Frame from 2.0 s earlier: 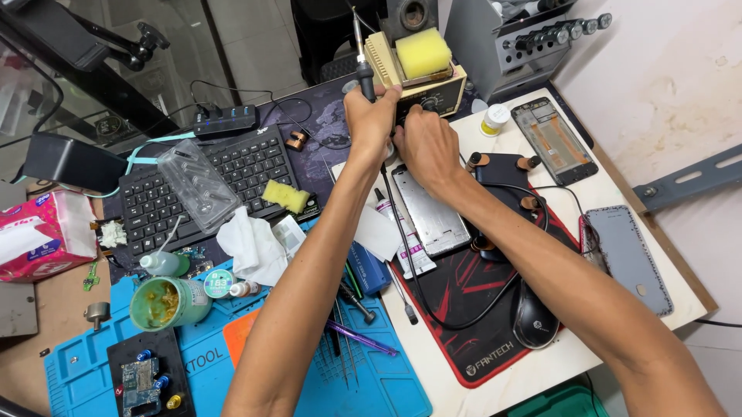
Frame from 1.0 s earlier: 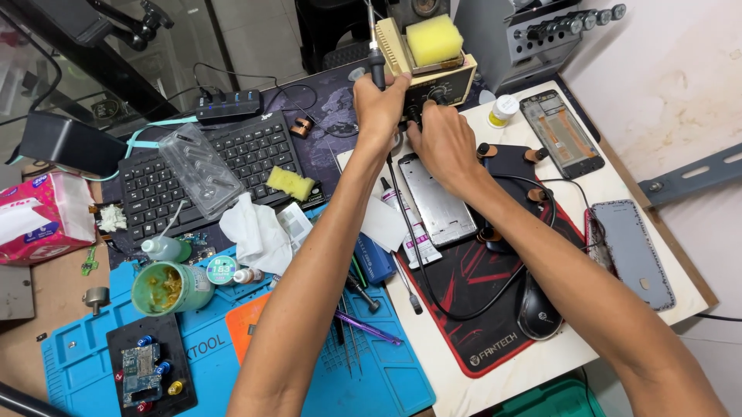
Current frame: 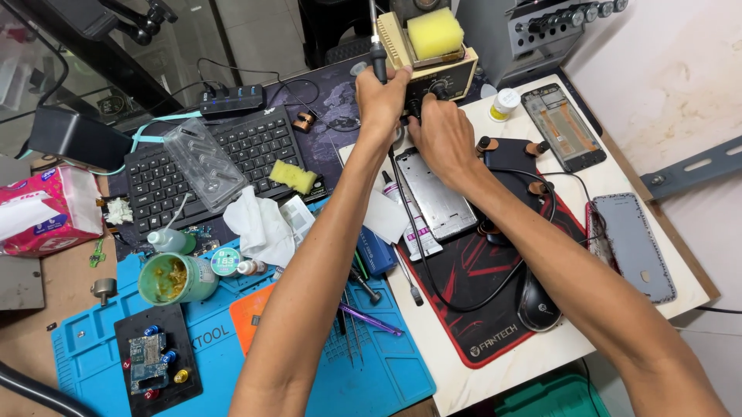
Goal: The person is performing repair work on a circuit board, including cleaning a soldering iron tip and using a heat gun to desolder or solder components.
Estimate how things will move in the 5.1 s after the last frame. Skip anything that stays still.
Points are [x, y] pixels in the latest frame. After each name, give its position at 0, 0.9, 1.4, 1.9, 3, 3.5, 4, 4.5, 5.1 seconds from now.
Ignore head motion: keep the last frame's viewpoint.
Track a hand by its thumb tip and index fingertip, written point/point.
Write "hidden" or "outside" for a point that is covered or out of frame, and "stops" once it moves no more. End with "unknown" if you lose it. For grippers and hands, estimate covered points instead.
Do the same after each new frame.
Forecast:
right hand: [415, 117]/[428, 120] [421, 112]/[422, 115] [413, 114]/[428, 121] [420, 119]/[431, 135] [459, 29]/[443, 39] [459, 23]/[457, 31] [462, 29]/[466, 20] stops

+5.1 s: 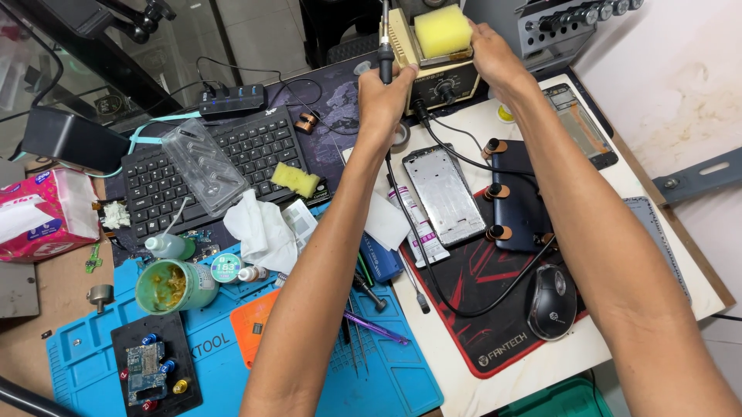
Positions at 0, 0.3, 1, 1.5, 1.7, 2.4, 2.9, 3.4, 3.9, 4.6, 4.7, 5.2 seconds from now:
right hand: [466, 24]/[476, 19] [465, 23]/[467, 21] [467, 25]/[482, 22] [467, 28]/[471, 22] [464, 21]/[467, 36] [465, 22]/[464, 42] [466, 22]/[465, 40] stops

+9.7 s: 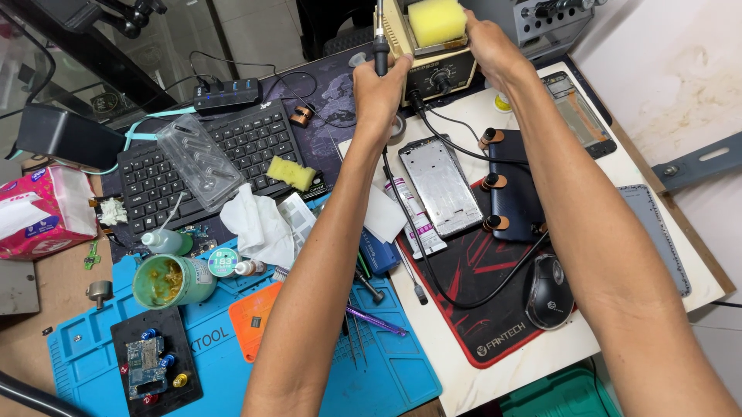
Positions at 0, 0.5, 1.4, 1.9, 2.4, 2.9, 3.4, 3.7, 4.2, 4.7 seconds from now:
right hand: [460, 12]/[465, 21] [470, 12]/[466, 37] [441, 86]/[458, 106] [438, 90]/[457, 98] [496, 11]/[489, 19] [457, 14]/[445, 13] [458, 13]/outside [460, 2]/[460, 14] [464, 3]/[460, 22] [463, 4]/[458, 20]

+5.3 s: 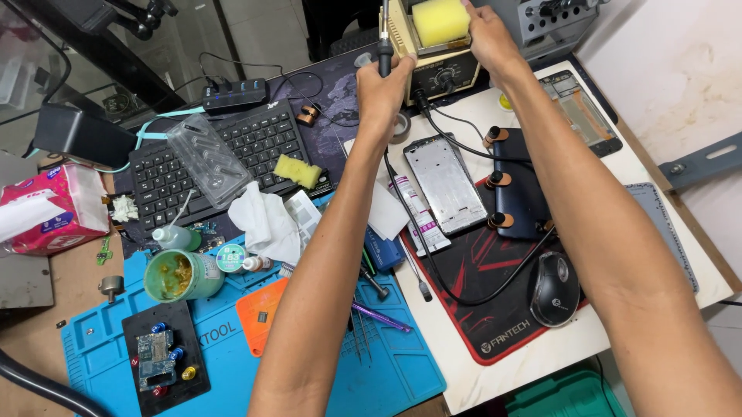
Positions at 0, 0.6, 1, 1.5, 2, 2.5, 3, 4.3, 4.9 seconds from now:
soldering iron with black handle: [385, 54] [383, 54] [385, 52] [384, 47] [407, 49] [471, 41] outside outside outside
left hand: [410, 57]/[400, 77] [409, 56]/[398, 78] [410, 56]/[400, 76] [410, 56]/[399, 69] [404, 42]/[435, 42] [478, 42]/[495, 40] [409, 51]/[420, 40] [401, 68]/[410, 48] [415, 55]/[405, 53]
right hand: [467, 2]/[460, 16] [474, 20]/[470, 5] [474, 19]/[479, 3] [470, 13]/[460, 20] [451, 67]/[471, 61] [506, 54]/[499, 32] outside [466, 13]/[468, 32] [463, 3]/[454, 31]

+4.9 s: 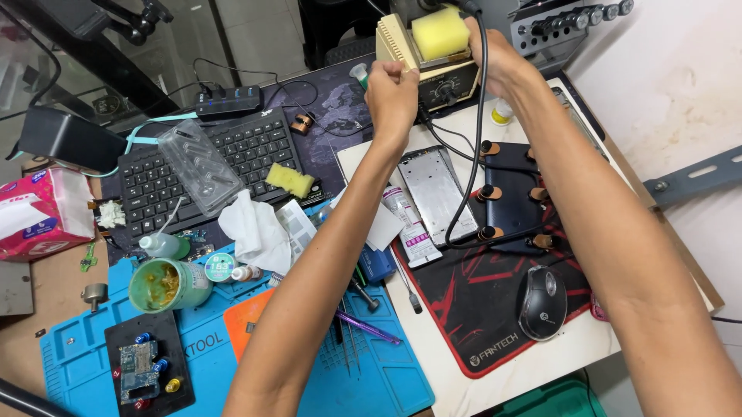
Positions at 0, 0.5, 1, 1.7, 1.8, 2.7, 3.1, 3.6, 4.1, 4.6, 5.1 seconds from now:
cream soldering station with yellow sponge: [431, 63] [431, 65] [414, 69] [403, 76] [403, 77] [400, 80] [397, 78] [395, 74] [398, 78] stops
left hand: [412, 69]/[403, 66] [400, 69]/[399, 60] [370, 66]/[378, 51] [363, 60]/[372, 68] [365, 60]/[374, 67] [356, 58]/[373, 61] [341, 55]/[356, 65] [339, 49]/[358, 54] [345, 54]/[359, 52] [354, 58]/[363, 73] [355, 58]/[363, 73]
right hand: [460, 20]/[451, 47] [459, 36]/[452, 48] [450, 51]/[441, 58] [431, 67]/[438, 54] [441, 67]/[435, 60] [453, 49]/[445, 59] [451, 53]/[456, 66] [443, 80]/[447, 60] [458, 51]/[448, 58] [447, 45]/[445, 49] [441, 49]/[441, 60]

